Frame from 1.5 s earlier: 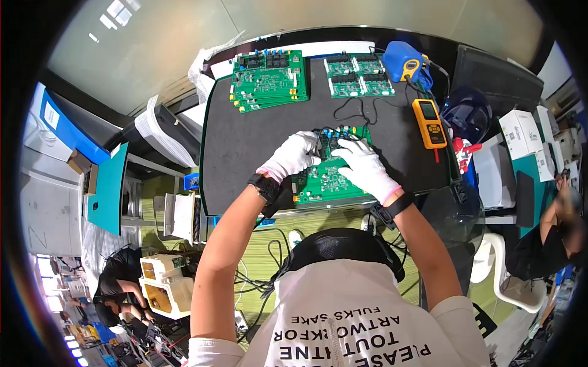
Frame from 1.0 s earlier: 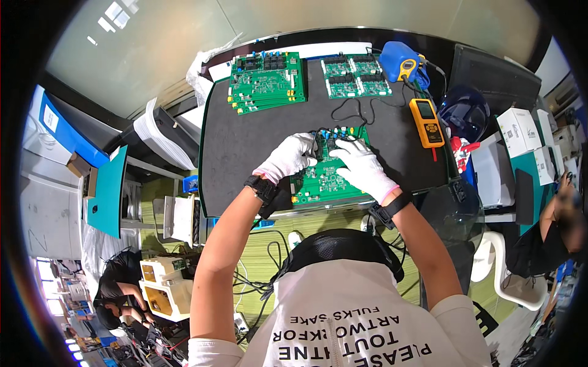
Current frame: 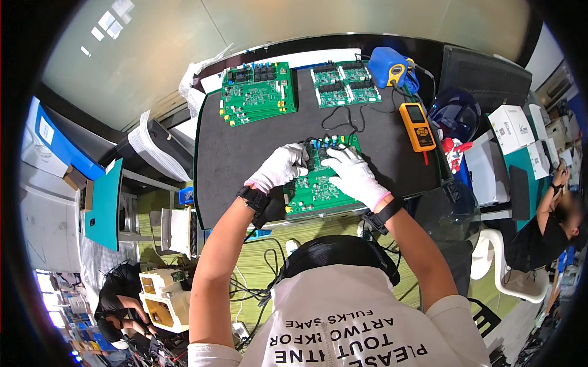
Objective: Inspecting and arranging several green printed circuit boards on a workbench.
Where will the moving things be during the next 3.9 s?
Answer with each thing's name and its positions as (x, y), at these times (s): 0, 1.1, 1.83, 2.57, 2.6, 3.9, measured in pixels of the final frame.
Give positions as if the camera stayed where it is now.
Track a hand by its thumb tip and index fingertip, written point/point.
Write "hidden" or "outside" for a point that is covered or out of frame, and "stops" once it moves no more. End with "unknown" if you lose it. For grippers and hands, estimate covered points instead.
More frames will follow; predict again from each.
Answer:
black probe with cable: (307, 157) (306, 157) (306, 158) (299, 161) (298, 165) (293, 192)
left hand: (302, 174)/(303, 163) (302, 175)/(300, 165) (301, 176)/(300, 165) (303, 180)/(299, 172) (303, 183)/(299, 175) (302, 205)/(296, 198)

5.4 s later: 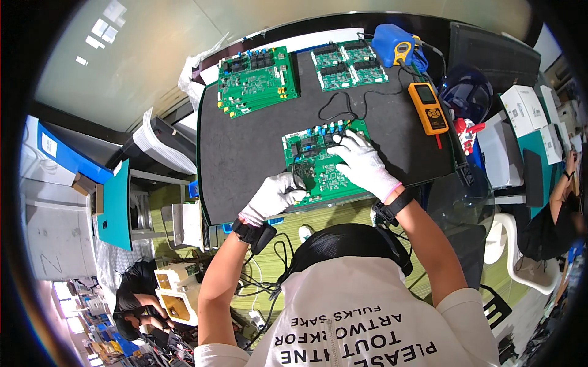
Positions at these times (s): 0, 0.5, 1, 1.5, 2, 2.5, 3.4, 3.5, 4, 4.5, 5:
black probe with cable: (295, 183) (294, 183) (294, 184) (291, 186) (294, 186) (297, 186) (277, 171) (279, 170) (317, 181) (341, 177) (433, 140)
left hand: (305, 196)/(301, 190) (305, 196)/(301, 191) (305, 198)/(301, 192) (303, 200)/(298, 193) (307, 200)/(300, 192) (307, 199)/(301, 193) (287, 182)/(285, 180) (289, 180)/(286, 179) (315, 186)/(318, 175) (335, 191)/(332, 177) (296, 164)/(301, 144)

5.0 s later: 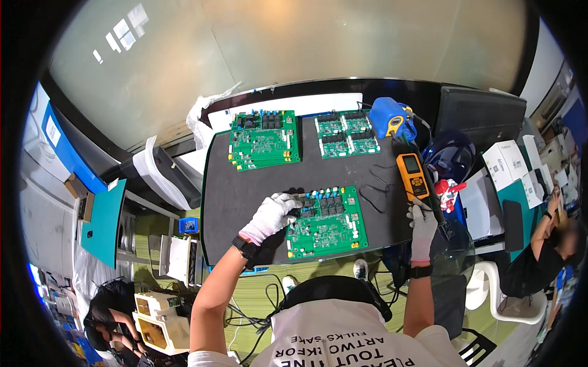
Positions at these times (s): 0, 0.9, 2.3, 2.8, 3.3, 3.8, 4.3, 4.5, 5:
large green circuit board: (324, 221) (314, 223) (323, 223) (325, 220) (329, 201) (326, 195) (322, 192) stops
black probe with cable: (414, 204) (392, 216) (378, 223) (378, 218) (380, 204) (376, 195) (366, 191) (364, 180) (364, 177)
left hand: (292, 221)/(299, 204) (288, 239)/(283, 228) (318, 272)/(319, 248) (313, 263)/(316, 237) (308, 221)/(313, 200) (303, 208)/(314, 188) (302, 203)/(316, 181) (300, 203)/(315, 179) (305, 196)/(314, 175)
right hand: (414, 206)/(413, 201) (381, 222)/(381, 216) (369, 225)/(370, 217) (370, 221)/(370, 213) (378, 208)/(371, 197) (370, 201)/(364, 188) (357, 198)/(352, 183) (355, 188)/(354, 165) (351, 184)/(354, 161)

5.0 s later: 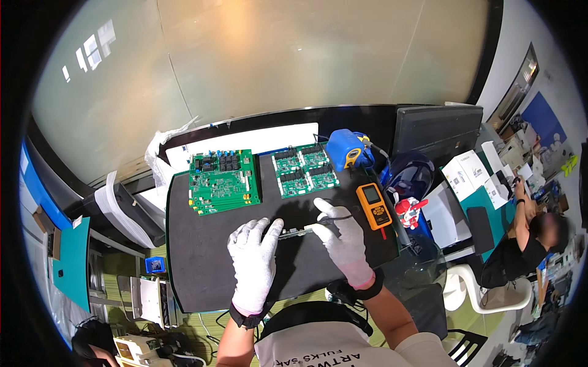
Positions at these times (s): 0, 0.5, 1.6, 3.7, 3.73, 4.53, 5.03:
black probe with cable: (328, 219) (324, 222) (337, 229) (337, 230) (336, 230) (335, 234) (337, 238)
right hand: (316, 227)/(317, 205) (321, 229)/(319, 216) (328, 233)/(325, 222) (327, 236)/(323, 223) (326, 236)/(323, 223) (325, 240)/(322, 226) (327, 243)/(322, 230)

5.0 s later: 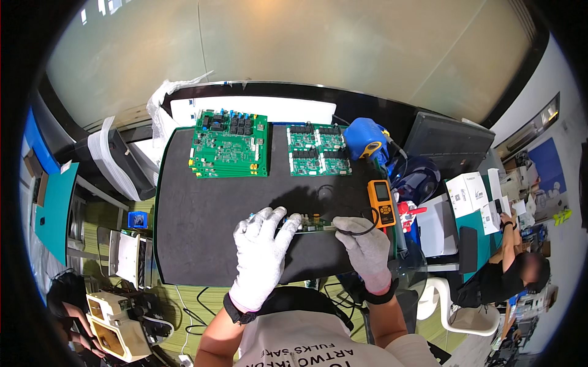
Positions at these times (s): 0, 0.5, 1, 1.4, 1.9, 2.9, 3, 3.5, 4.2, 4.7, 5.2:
left hand: (276, 242)/(296, 218) (275, 239)/(292, 218) (258, 231)/(259, 213) (257, 231)/(265, 221) (259, 233)/(267, 222) stops

